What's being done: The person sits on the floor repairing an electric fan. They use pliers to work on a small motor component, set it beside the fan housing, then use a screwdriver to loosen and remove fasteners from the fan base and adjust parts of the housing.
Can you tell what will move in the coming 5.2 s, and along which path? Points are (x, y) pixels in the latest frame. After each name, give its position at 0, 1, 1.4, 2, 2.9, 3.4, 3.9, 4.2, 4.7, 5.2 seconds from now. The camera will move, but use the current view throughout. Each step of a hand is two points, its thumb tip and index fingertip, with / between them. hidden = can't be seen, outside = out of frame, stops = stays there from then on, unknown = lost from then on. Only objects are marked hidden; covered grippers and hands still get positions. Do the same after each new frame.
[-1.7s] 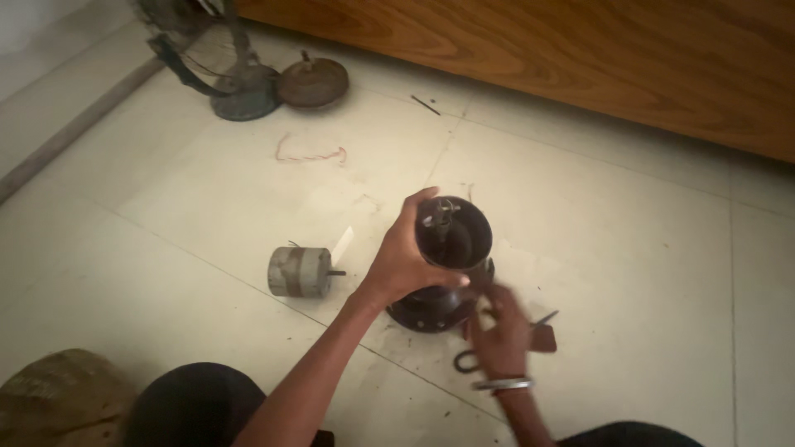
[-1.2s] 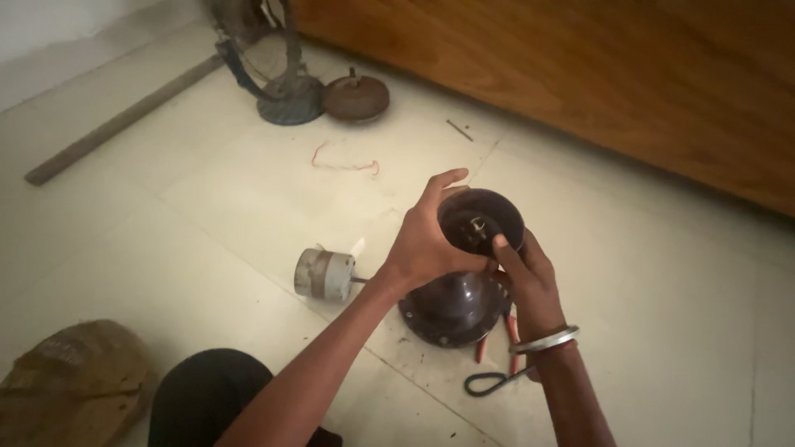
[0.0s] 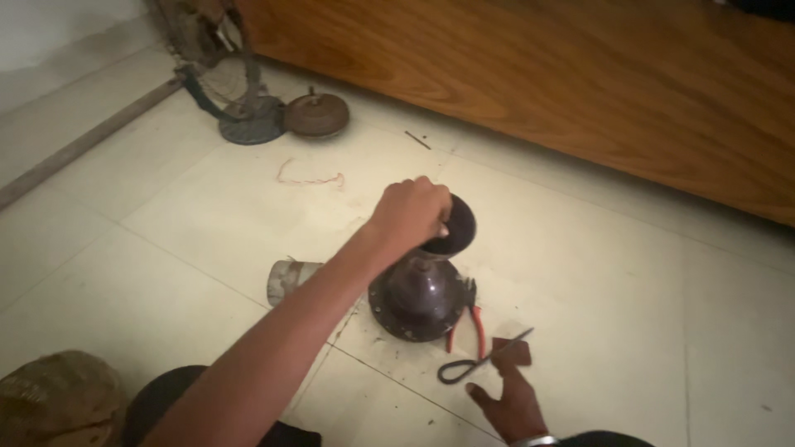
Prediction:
dark brown ceiling fan housing with canopy: (425, 268) (409, 270) (414, 275) (426, 272) (435, 275) (436, 274) (440, 275) stops
black loop-handled screwdriver: (482, 360) (482, 360) (482, 360) (506, 378) (484, 323) (483, 320) (481, 316) (478, 296) (458, 299) (483, 302)
left hand: (445, 230)/(439, 217) (406, 223)/(409, 227) (396, 239)/(427, 235) (400, 325)/(371, 279) (412, 340)/(388, 308) (409, 333)/(392, 307) (407, 338)/(394, 312) (408, 333)/(396, 308) stops
right hand: (471, 384)/(493, 351) (452, 387)/(472, 362) (452, 390)/(460, 346) (499, 365)/(499, 362) (491, 306)/(510, 322) (487, 305)/(509, 326) (486, 303)/(504, 314) (495, 266)/(508, 305) (473, 294)/(469, 286) (480, 292)/(524, 293)

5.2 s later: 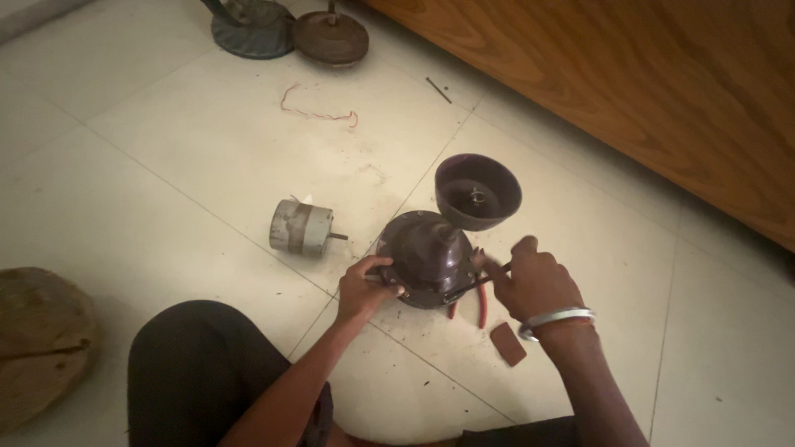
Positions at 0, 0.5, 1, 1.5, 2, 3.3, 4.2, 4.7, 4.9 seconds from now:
dark brown ceiling fan housing with canopy: (442, 235) (445, 235) (437, 234) (428, 234) (420, 238) (426, 246) (426, 245) (426, 243) (419, 235)
black loop-handled screwdriver: (494, 274) (487, 285) (483, 304) (516, 342) (510, 327) (525, 335) stops
left hand: (402, 289)/(392, 260) (405, 287)/(395, 256) (397, 286)/(381, 253) (438, 306)/(437, 306) (418, 285)/(410, 286) (399, 221)/(403, 219) (378, 258)/(373, 259) (396, 308)/(390, 308) (399, 300)/(394, 300)
right hand: (485, 262)/(526, 270) (497, 294)/(479, 270) (506, 318)/(494, 312) (515, 355)/(522, 351) (500, 340)/(507, 337) (462, 286)/(461, 280) (437, 226)/(446, 215) (495, 285)/(489, 289) (473, 353)/(465, 357)

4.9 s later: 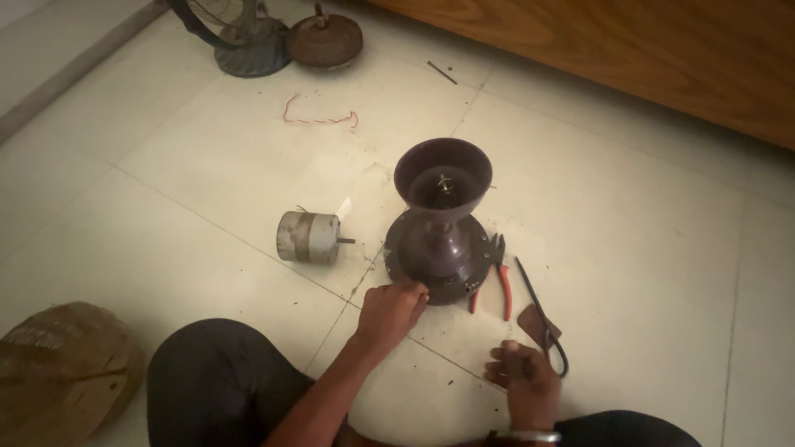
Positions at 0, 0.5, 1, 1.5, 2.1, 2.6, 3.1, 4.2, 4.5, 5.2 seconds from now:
black loop-handled screwdriver: (543, 319) (543, 319) (543, 319) (543, 319) (543, 319) (543, 319) (543, 319) (543, 319) (545, 328) (572, 324)
bunch of small screws: hidden hidden hidden hidden hidden hidden (468, 356) (498, 325) (492, 321) (492, 321)
left hand: (427, 295)/(421, 296) (415, 290)/(412, 280) (400, 258)/(394, 252) (389, 251)/(382, 255) (413, 288)/(409, 281) (393, 257)/(390, 262) (446, 329)/(460, 329) (383, 286)/(387, 284) (400, 280)/(399, 283) (403, 281)/(405, 285)
right hand: (512, 344)/(504, 349) (487, 339)/(478, 345) (480, 340)/(473, 344) (477, 338)/(468, 346) (470, 336)/(460, 349) (470, 333)/(459, 345) (486, 329)/(459, 330) (493, 317)/(497, 309) (544, 337)/(564, 335) (558, 317)/(566, 333)

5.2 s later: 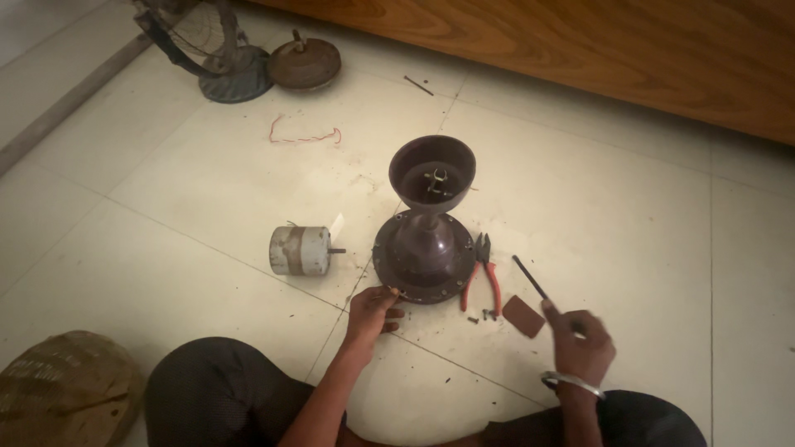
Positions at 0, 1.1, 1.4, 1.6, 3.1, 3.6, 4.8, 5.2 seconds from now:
dark brown ceiling fan housing with canopy: (426, 225) (436, 226) (436, 226) (438, 227) (449, 229) (449, 230) (444, 231) (442, 232)
black loop-handled screwdriver: (555, 310) (486, 288) (484, 283) (483, 278) (469, 272) (453, 287) (506, 350) (499, 354)
left hand: (396, 288)/(399, 292) (418, 290)/(399, 285) (417, 290)/(399, 286) (420, 290)/(405, 285) (425, 280)/(408, 278) (426, 279)/(408, 277) (460, 296)/(454, 298) (456, 299)/(452, 290)
right hand: (550, 311)/(558, 326) (486, 282)/(506, 288) (485, 274)/(505, 282) (480, 270)/(502, 276) (495, 265)/(500, 263) (497, 285)/(497, 278) (515, 366)/(538, 358) (499, 362)/(515, 348)

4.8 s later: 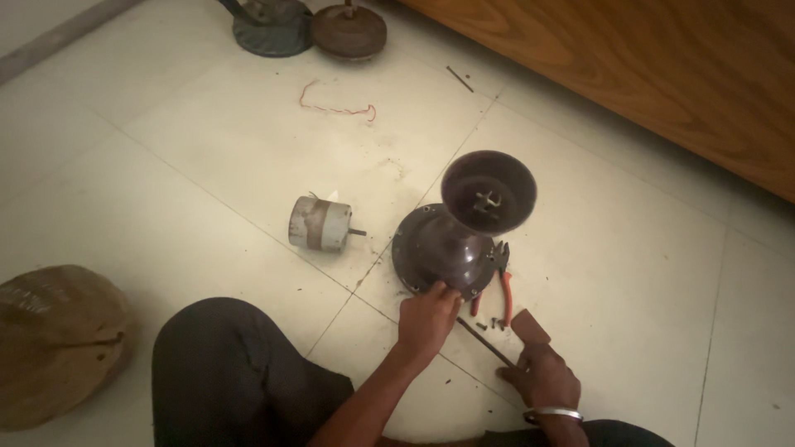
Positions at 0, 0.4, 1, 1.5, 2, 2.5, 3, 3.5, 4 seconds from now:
black loop-handled screwdriver: (506, 360) (501, 364) (524, 383) stops
left hand: (462, 299)/(455, 299) (458, 300)/(455, 291) (461, 306)/(446, 291) (429, 303)/(440, 293) (449, 303)/(434, 290) (441, 301)/(445, 292) (439, 302)/(442, 291) (438, 298)/(437, 292) (431, 301)/(433, 291)
right hand: (501, 375)/(524, 371) (486, 368)/(504, 357) (471, 303)/(474, 298) (460, 303)/(448, 298) (456, 298)/(463, 298) (463, 302)/(468, 297) (458, 301)/(452, 296) (452, 300)/(452, 294) (454, 300)/(457, 290)

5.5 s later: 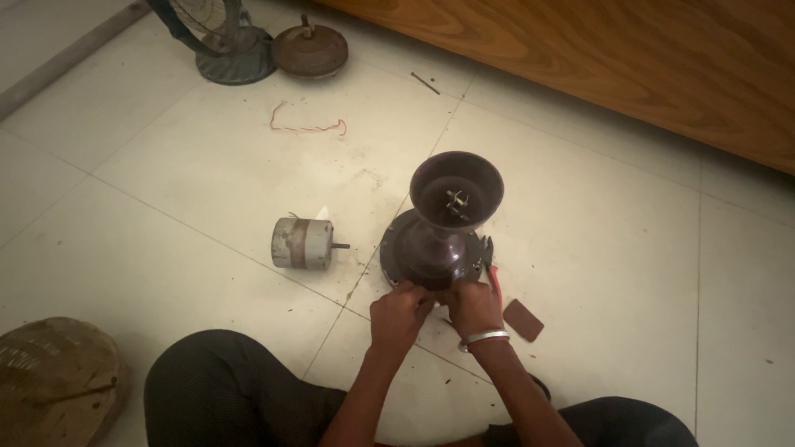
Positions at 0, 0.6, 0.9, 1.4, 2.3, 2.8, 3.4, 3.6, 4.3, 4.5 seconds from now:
black loop-handled screwdriver: (533, 381) (533, 381) (533, 381) (533, 381) (533, 381) (533, 381) (533, 381) (533, 381) (501, 358) (504, 359)
left hand: (432, 301)/(427, 298) (430, 305)/(430, 292) (437, 300)/(422, 302) (429, 293)/(421, 291) (427, 291)/(419, 289) (427, 293)/(419, 290) (425, 294)/(419, 288) (422, 312)/(416, 308) (421, 327)/(417, 321) (400, 301)/(395, 301)
right hand: (445, 294)/(449, 295) (461, 292)/(450, 288) (444, 296)/(451, 295) (455, 295)/(447, 296) (460, 294)/(448, 291) (449, 292)/(448, 292) (453, 306)/(451, 303) (446, 326)/(449, 322) (468, 345)/(472, 334) (489, 353)/(500, 337)

